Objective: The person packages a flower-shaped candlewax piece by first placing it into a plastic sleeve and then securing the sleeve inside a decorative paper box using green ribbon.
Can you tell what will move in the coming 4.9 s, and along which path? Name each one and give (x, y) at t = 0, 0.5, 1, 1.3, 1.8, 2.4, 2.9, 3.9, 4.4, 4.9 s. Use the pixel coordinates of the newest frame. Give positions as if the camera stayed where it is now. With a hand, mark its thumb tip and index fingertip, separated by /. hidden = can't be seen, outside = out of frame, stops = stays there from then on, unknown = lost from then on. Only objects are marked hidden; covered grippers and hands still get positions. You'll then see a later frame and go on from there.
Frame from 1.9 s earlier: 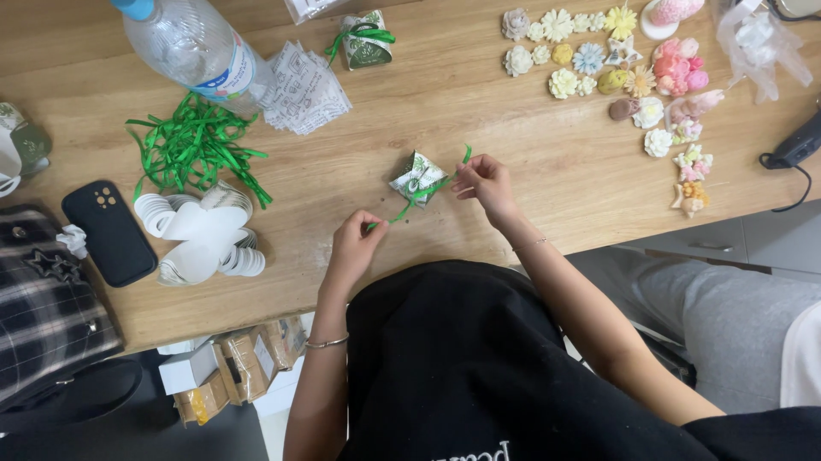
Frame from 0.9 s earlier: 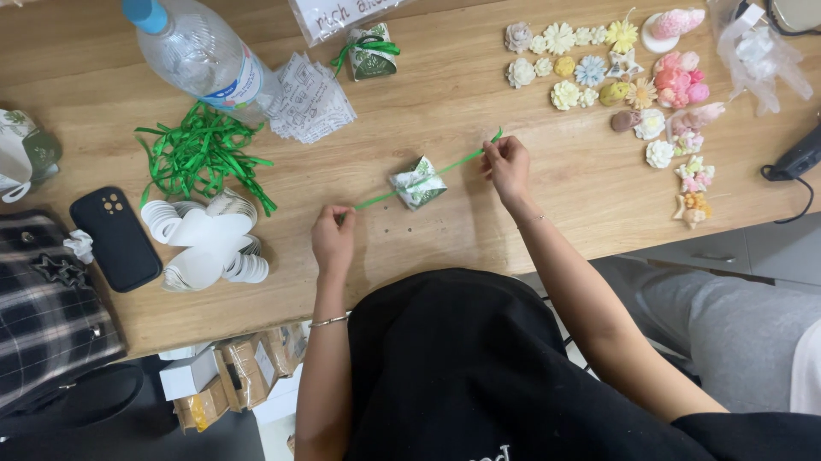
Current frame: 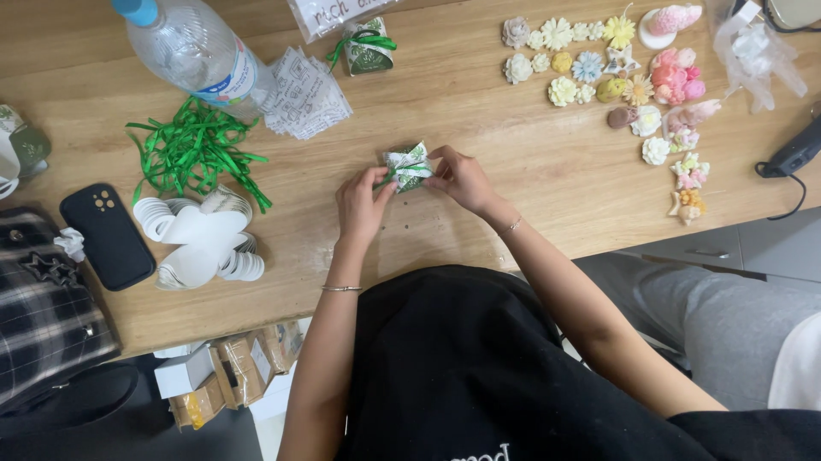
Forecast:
green ribbon: (409, 169) (407, 172) (407, 178) (397, 172) (397, 178) (399, 188) (405, 181) (409, 186) (403, 191) (398, 187)
left hand: (395, 182)/(382, 167) (383, 172)/(393, 174) (396, 177)/(395, 172) (397, 180)/(383, 174) (395, 184)/(391, 171) (403, 187)/(399, 178) (401, 188)/(397, 184) (404, 195)/(406, 195) (391, 200)/(392, 201) (376, 204)/(376, 205)
right hand: (426, 183)/(430, 157) (424, 173)/(425, 184) (413, 164)/(409, 161) (406, 170)/(408, 159) (398, 193)/(396, 182) (407, 182)/(405, 181) (410, 178)/(415, 171) (423, 193)/(422, 187) (423, 180)/(424, 176) (422, 169)/(423, 166)

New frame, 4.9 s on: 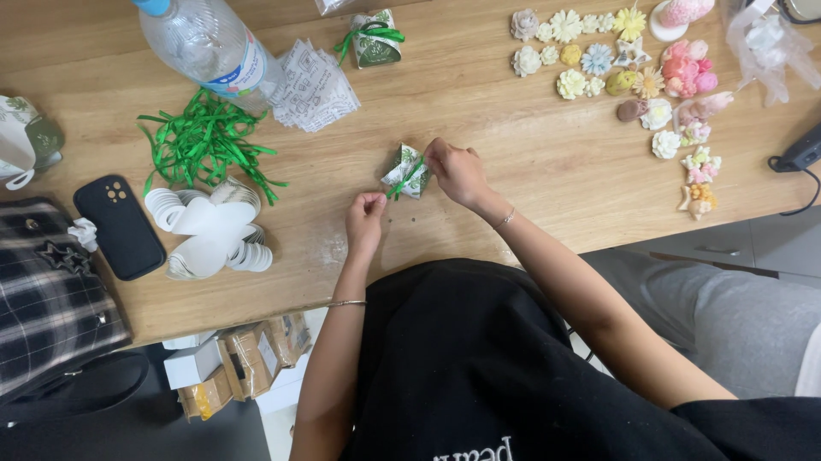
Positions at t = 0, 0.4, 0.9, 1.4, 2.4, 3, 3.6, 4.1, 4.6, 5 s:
green and white patterned gift box: (407, 173) (407, 171) (400, 175) (436, 76) (417, 33) stops
green ribbon: (405, 179) (405, 178) (395, 184) (422, 75) (408, 25) stops
foldable paper box with white petal flaps: (213, 228) (213, 228) (213, 228) (213, 228) (213, 228) (207, 236) (211, 231) (374, 110) (445, 159) (456, 169)
left hand: (383, 196)/(382, 197) (380, 191)/(378, 194) (371, 201)/(378, 208) (375, 197)/(381, 205) (356, 201)/(353, 199) (244, 247)/(239, 257) (220, 246)/(209, 253) (375, 183)/(361, 152) (452, 206)/(444, 194) (460, 215)/(446, 193)
right hand: (429, 161)/(431, 158) (429, 159)/(432, 158) (416, 172)/(407, 157) (449, 70)/(445, 65) (439, 75)/(437, 55) (459, 184)/(452, 181) (457, 206)/(450, 203) (481, 190)/(474, 188) (559, 142)/(560, 132) (550, 92)/(593, 55)

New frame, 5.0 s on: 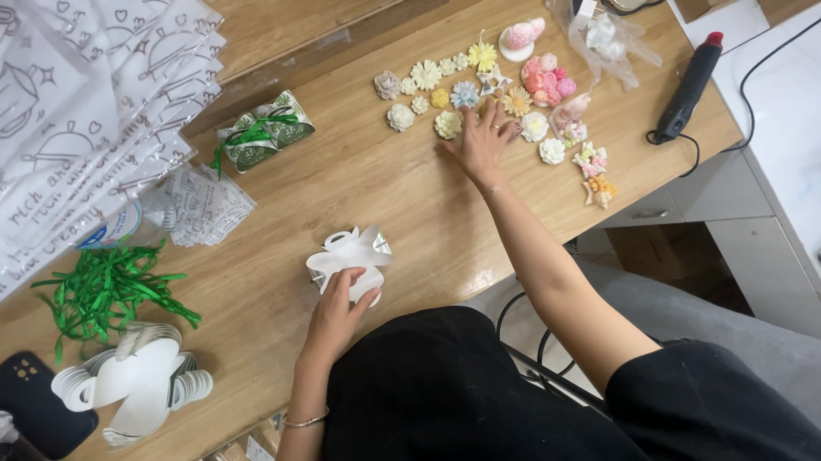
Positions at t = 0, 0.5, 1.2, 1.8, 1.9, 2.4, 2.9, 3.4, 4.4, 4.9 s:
foldable paper box with white petal flaps: (350, 261) (339, 261) (324, 319) stops
cream flower-shaped wax piece: (448, 124) (433, 133) (372, 258) (382, 273) (377, 276) (354, 236) (359, 230) (351, 243) (369, 244) (386, 234)
printed plastic sleeve: (210, 207) (210, 207) (210, 204) (225, 197) (211, 193) (296, 249) (335, 243) (332, 259) (320, 259) (352, 301)
left hand: (378, 291)/(361, 272) (358, 289)/(355, 286) (233, 232)/(211, 223) (204, 207)/(208, 206) (193, 201)/(198, 201) (249, 249)/(265, 252) (314, 263)/(331, 257) (339, 276)/(296, 236) (334, 271)/(263, 225) (352, 268)/(338, 265)
right hand: (437, 145)/(463, 106) (429, 151)/(448, 125) (388, 269)/(371, 238) (398, 278)/(381, 255) (393, 280)/(376, 257) (342, 260)/(337, 213) (357, 246)/(355, 216) (354, 258)/(345, 224) (352, 270)/(354, 224) (367, 264)/(370, 216)

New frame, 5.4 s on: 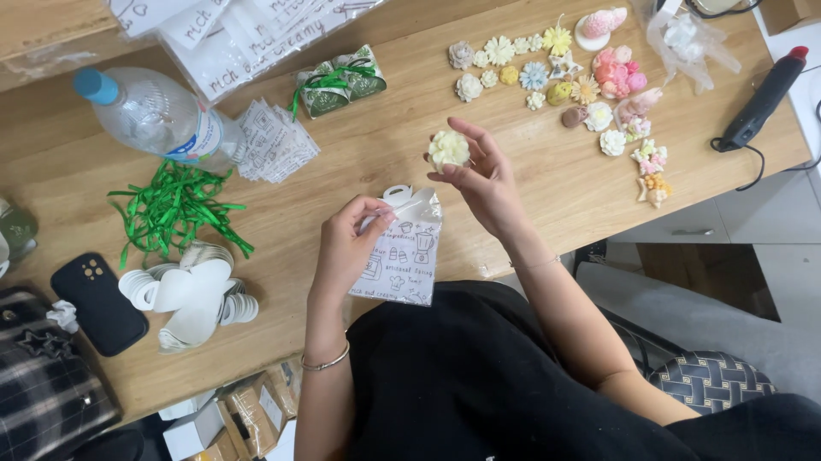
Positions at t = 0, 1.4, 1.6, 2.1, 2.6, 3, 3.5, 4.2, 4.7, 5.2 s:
cream flower-shaped wax piece: (449, 150) (398, 181) (405, 184) (399, 195) (395, 219) (399, 221) (395, 218) (407, 194) stops
printed plastic sleeve: (399, 256) (390, 239) (393, 242) (386, 245) (383, 258) (378, 252) (377, 236) (388, 192) (398, 202) (405, 206)
left hand: (391, 216)/(390, 214) (382, 196)/(366, 210) (382, 195)/(363, 210) (376, 191)/(372, 199) (388, 193)/(371, 191) (402, 201)/(376, 195) (388, 188)/(362, 163) (384, 205)/(373, 185) (396, 216)/(395, 198) (405, 221)/(407, 203)
right hand: (444, 173)/(451, 121) (420, 178)/(401, 159) (427, 185)/(405, 163) (419, 206)/(396, 168) (416, 228)/(393, 197) (418, 214)/(399, 195) (413, 207)/(405, 201) (424, 186)/(422, 175) (427, 188)/(422, 181) (432, 196)/(416, 184)

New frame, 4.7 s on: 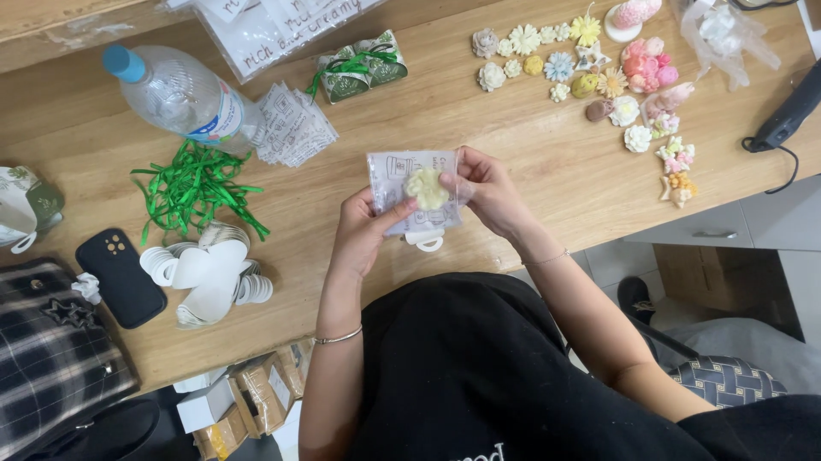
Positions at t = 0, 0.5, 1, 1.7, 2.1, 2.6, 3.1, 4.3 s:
cream flower-shaped wax piece: (427, 188) (421, 187) (415, 212) (395, 203) (422, 224) (422, 196) (427, 194) (431, 208)
printed plastic sleeve: (414, 191) (421, 196) (437, 218) (404, 187) (426, 204) (422, 188) (425, 187) (432, 198)
left hand: (412, 205)/(411, 187) (420, 209)/(423, 192) (440, 224)/(439, 208) (389, 188)/(392, 172) (405, 202)/(410, 191) (407, 184)/(408, 181) (409, 184)/(395, 173) (432, 216)/(420, 169)
right hand: (444, 178)/(439, 170) (449, 186)/(433, 174) (438, 224)/(432, 201) (461, 175)/(470, 169) (464, 166)/(472, 139) (454, 173)/(451, 154) (459, 160)/(458, 160) (452, 155)/(457, 146)

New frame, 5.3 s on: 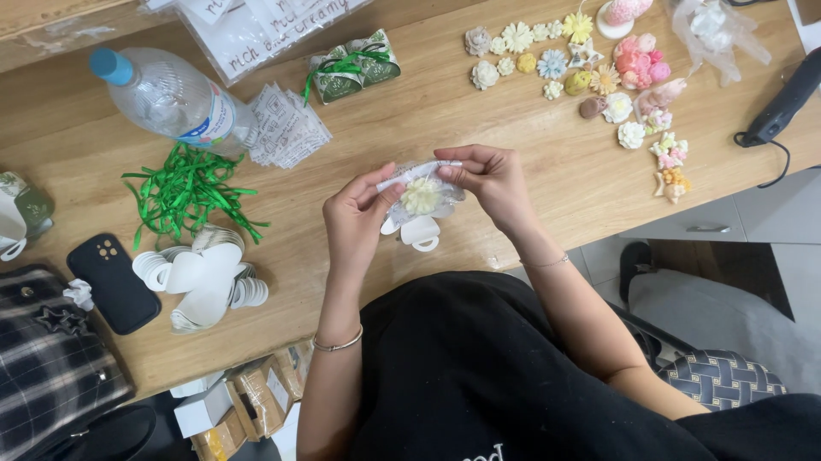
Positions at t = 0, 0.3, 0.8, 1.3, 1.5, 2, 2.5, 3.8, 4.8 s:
foldable paper box with white petal flaps: (416, 229) (416, 229) (416, 229) (416, 229) (416, 229) (416, 229) (418, 214) stops
cream flower-shaped wax piece: (421, 195) (419, 193) (419, 193) (425, 189) (408, 181) (413, 192) (413, 199) (418, 209) hidden
printed plastic sleeve: (421, 191) (419, 190) (424, 193) (424, 189) (410, 183) (413, 195) (411, 199) (423, 215) hidden
left hand: (400, 186)/(394, 166) (399, 186)/(388, 170) (399, 179)/(388, 183) (427, 203)/(385, 157) (412, 192)/(370, 144) (413, 199)/(379, 152) (416, 220)/(397, 175) (412, 211)/(400, 186) (412, 214)/(412, 192)
right hand: (443, 169)/(438, 152) (442, 170)/(440, 160) (439, 169)/(440, 173) (443, 162)/(444, 171) (439, 158)/(441, 142) (420, 202)/(411, 183) (415, 207)/(423, 195) (461, 243)/(447, 229) (427, 215)/(417, 215)

